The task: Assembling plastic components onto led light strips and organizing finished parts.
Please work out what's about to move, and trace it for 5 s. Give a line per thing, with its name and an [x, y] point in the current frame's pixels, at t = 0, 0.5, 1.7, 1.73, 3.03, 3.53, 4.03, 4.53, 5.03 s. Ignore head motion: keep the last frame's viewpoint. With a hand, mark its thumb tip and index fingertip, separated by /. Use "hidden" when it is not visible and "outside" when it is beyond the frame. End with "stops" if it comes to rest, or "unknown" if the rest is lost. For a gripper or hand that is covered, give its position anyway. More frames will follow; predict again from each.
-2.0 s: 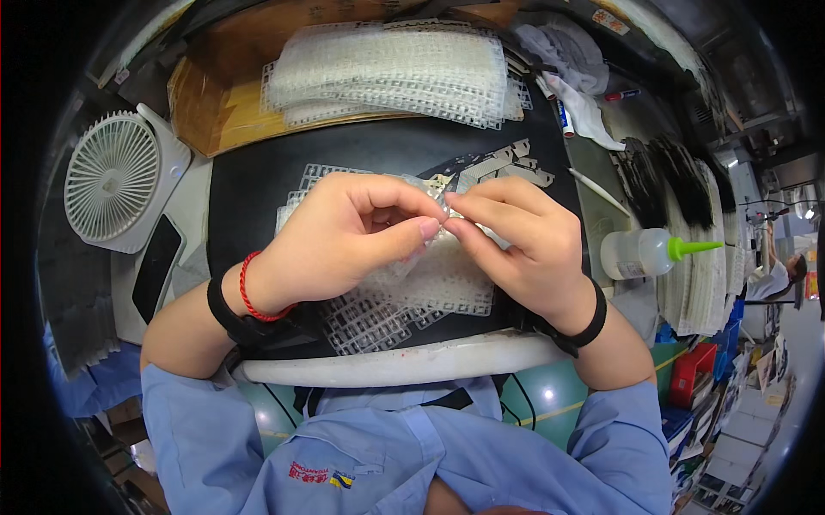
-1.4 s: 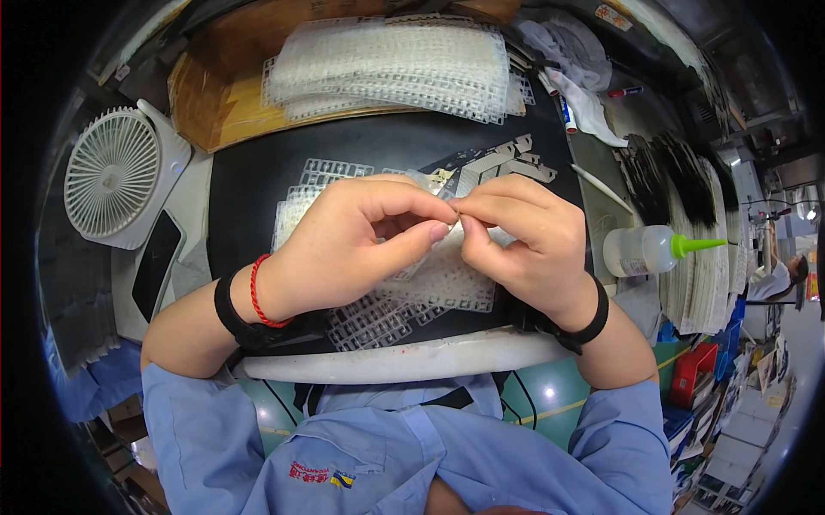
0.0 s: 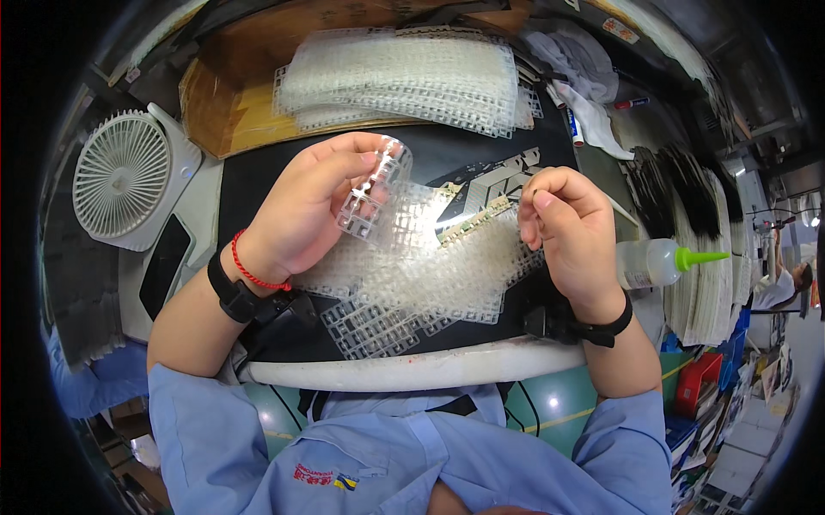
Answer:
clear keyboard membrane sheet: [419, 238] [411, 268] [440, 273] [441, 273] [431, 104] [401, 68] [401, 68] hidden hidden
clear keyboard membrane sheet: hidden hidden hidden hidden [453, 210] [434, 175] [448, 135] [398, 71] [398, 71]
left hand: [372, 157]/[395, 146] [439, 245]/[460, 217] [394, 318]/[390, 318] [394, 331]/[398, 335] [302, 93]/[323, 103] [279, 78]/[317, 91] [319, 103]/[337, 116] [377, 239]/[389, 152] [377, 272]/[391, 193]
right hand: [536, 194]/[524, 199] [472, 236]/[461, 236] [517, 233]/[532, 191] [516, 230]/[529, 189] [558, 168]/[560, 144] [559, 179]/[560, 139] [567, 166]/[578, 124] [568, 164]/[575, 126] [535, 182]/[536, 154]

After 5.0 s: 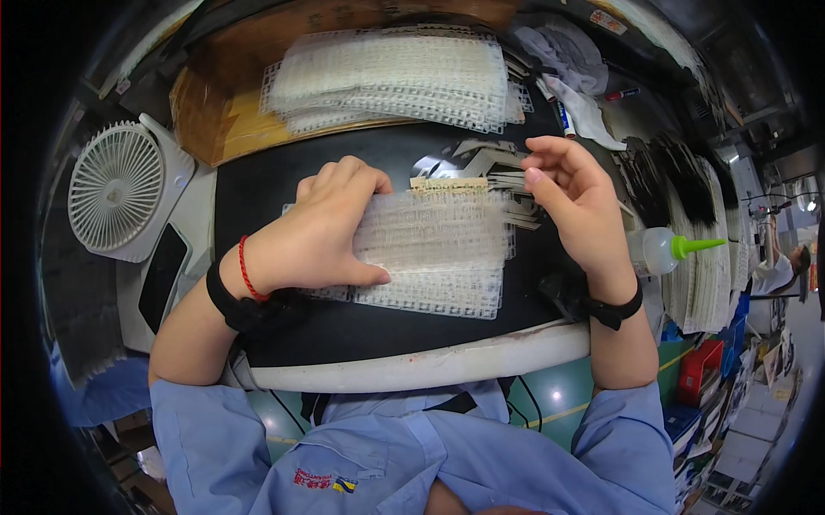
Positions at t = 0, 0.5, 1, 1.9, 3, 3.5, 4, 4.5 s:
clear keyboard membrane sheet: [400, 232] [417, 235] [425, 234] [439, 126] [384, 71] [388, 69] [388, 85] [430, 151]
clear keyboard membrane sheet: hidden hidden hidden [442, 226] [422, 210] [415, 207] [418, 218] [419, 221]
left hand: [374, 272]/[386, 193] [378, 250]/[385, 190] [373, 222]/[377, 200] [320, 115]/[333, 121] [284, 97]/[296, 85] [277, 92]/[285, 78] [306, 101]/[316, 93] [340, 134]/[361, 119]
right hand: [528, 176]/[529, 149] [512, 196]/[504, 167] [515, 188]/[505, 174] [567, 153]/[561, 139] [525, 191]/[522, 162] [527, 187]/[526, 162] [514, 204]/[516, 175] [541, 156]/[542, 133]

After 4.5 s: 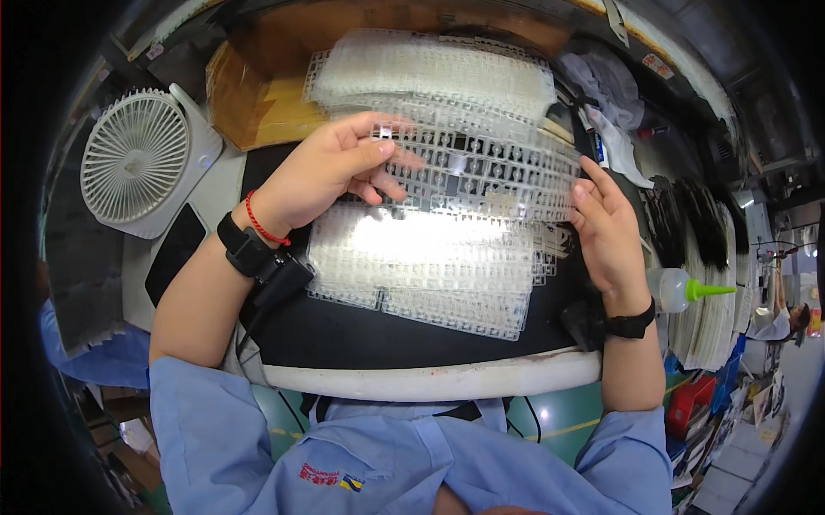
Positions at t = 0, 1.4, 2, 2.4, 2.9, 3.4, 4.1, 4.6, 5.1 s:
clear keyboard membrane sheet: [470, 167] [491, 167] [486, 159] [488, 157] [430, 71] [445, 71] [445, 71] [445, 71] hidden
clear keyboard membrane sheet: [451, 242] [451, 242] [451, 242] [451, 242] [451, 242] [443, 242] [482, 165] [470, 127] [446, 79]
left hand: [391, 140]/[411, 126] [379, 127]/[403, 121] [389, 140]/[404, 128] [388, 139]/[406, 129] [320, 78]/[332, 77] [318, 85]/[340, 76] [376, 122]/[388, 137] [356, 102]/[375, 111] [345, 99]/[362, 87]
right hand: [580, 189]/[580, 164] [628, 185]/[607, 165] [619, 188]/[613, 169] [620, 186]/[614, 167] [561, 226]/[571, 188] [537, 251]/[554, 210] [583, 196]/[587, 174] [591, 195]/[601, 162] [521, 276]/[536, 219]

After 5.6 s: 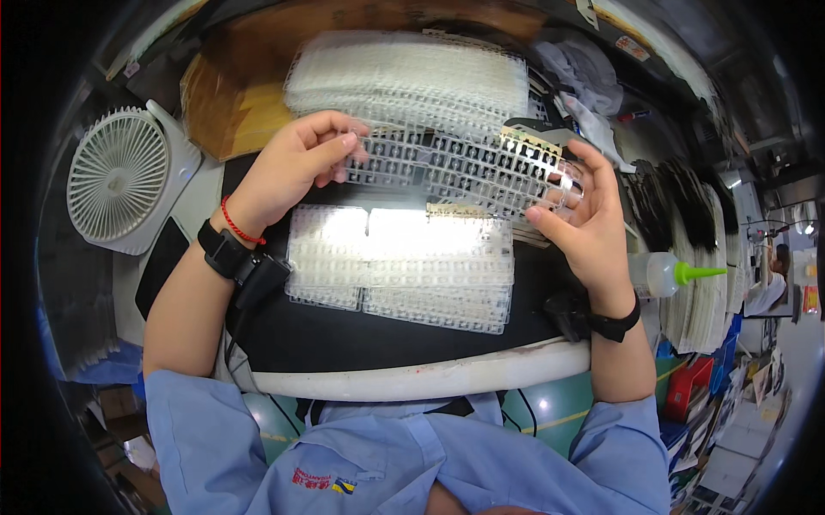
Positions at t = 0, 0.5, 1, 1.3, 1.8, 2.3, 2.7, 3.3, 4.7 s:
clear keyboard membrane sheet: [458, 165] [457, 153] [413, 79] [405, 67] [405, 67] [405, 67] [405, 67] hidden hidden
clear keyboard membrane sheet: [401, 248] [401, 248] [401, 248] [398, 245] [424, 166] [450, 136] [452, 132] [413, 69] [413, 69]
clear keyboard membrane sheet: hidden hidden hidden hidden [425, 220] [445, 215] [444, 216] [442, 214] [447, 203]
left hand: [350, 130]/[367, 134] [346, 122]/[356, 136] [305, 93]/[323, 90] [299, 87]/[306, 75] [310, 91]/[362, 117] [345, 122]/[358, 126] [344, 120]/[358, 125] [310, 90]/[324, 80] [494, 188]/[523, 148]
right hand: [535, 209]/[567, 148] [546, 205]/[581, 137] [532, 215]/[565, 148] [503, 277]/[510, 211] [540, 201]/[550, 174] [556, 189]/[568, 158] [556, 188]/[564, 156] [533, 209]/[544, 155] [524, 227]/[532, 196]

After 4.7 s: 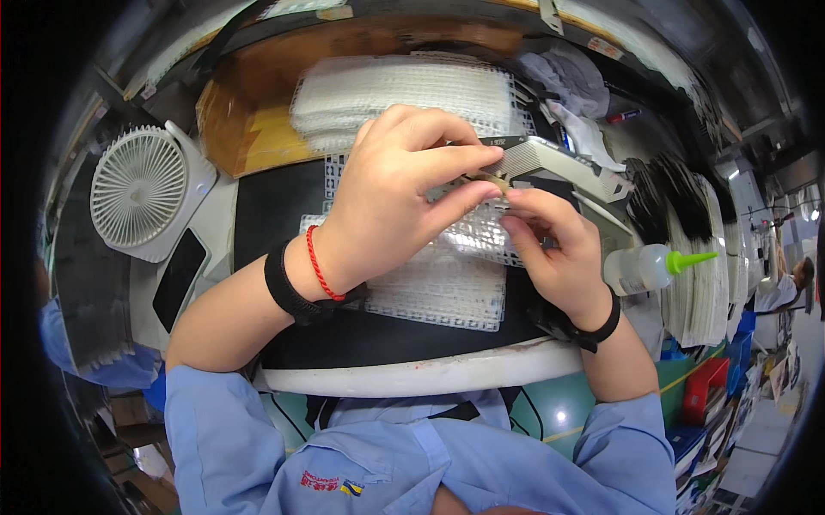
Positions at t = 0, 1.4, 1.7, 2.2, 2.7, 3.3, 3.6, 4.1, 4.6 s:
clear keyboard membrane sheet: [432, 206] [441, 220] [444, 221] [437, 191] [433, 191] [443, 142] [433, 133] [402, 95] [402, 95]
clear keyboard membrane sheet: hidden hidden hidden [439, 229] [432, 223] [440, 223] [441, 222] [444, 194] [448, 176]
left hand: [472, 190]/[494, 151] [477, 209]/[499, 186] [489, 203]/[500, 182] [441, 169]/[450, 163] [401, 425]/[407, 413] [339, 142]/[351, 148] [327, 131]/[342, 133] [314, 119]/[341, 122] [354, 164]/[364, 170]
right hand: [507, 226]/[509, 195] [507, 235]/[503, 211] [511, 228]/[510, 199] [523, 206]/[523, 166] [519, 200]/[521, 166] [548, 184]/[557, 151] [544, 189]/[563, 144] [544, 196]/[551, 156] [551, 186]/[561, 150]

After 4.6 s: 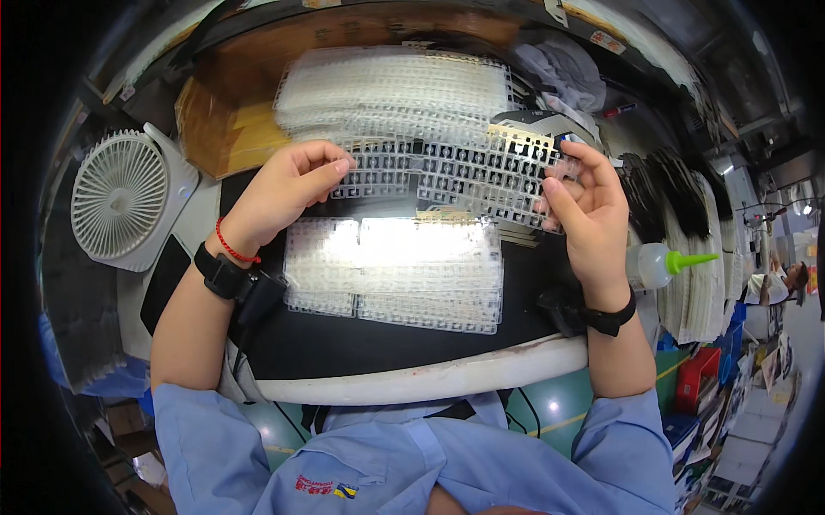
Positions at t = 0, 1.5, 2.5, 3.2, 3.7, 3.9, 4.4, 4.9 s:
clear keyboard membrane sheet: [445, 174] [394, 87] [394, 87] [394, 87] hidden hidden hidden hidden
clear keyboard membrane sheet: [393, 257] [389, 256] [426, 173] [426, 141] [389, 85] stops
clear keyboard membrane sheet: hidden hidden hidden hidden [430, 206] [429, 173] [437, 147] [421, 139]
bunch of clear membrane sheets: [393, 263] [388, 262] [435, 232] [437, 229] [431, 226] [436, 229] [443, 231] [440, 235]
left hand: [344, 161]/[354, 167] [373, 295]/[375, 224] [331, 139]/[341, 146] [317, 128]/[337, 135] [273, 100]/[298, 95] [292, 105]/[336, 120] [328, 137]/[339, 142] [308, 119]/[323, 122]
right hand: [552, 184]/[562, 147] [520, 205]/[524, 171] [535, 191]/[536, 160] [546, 182]/[556, 149] [531, 202]/[531, 168] [548, 186]/[547, 158] [552, 179]/[553, 154] [543, 187]/[554, 148]

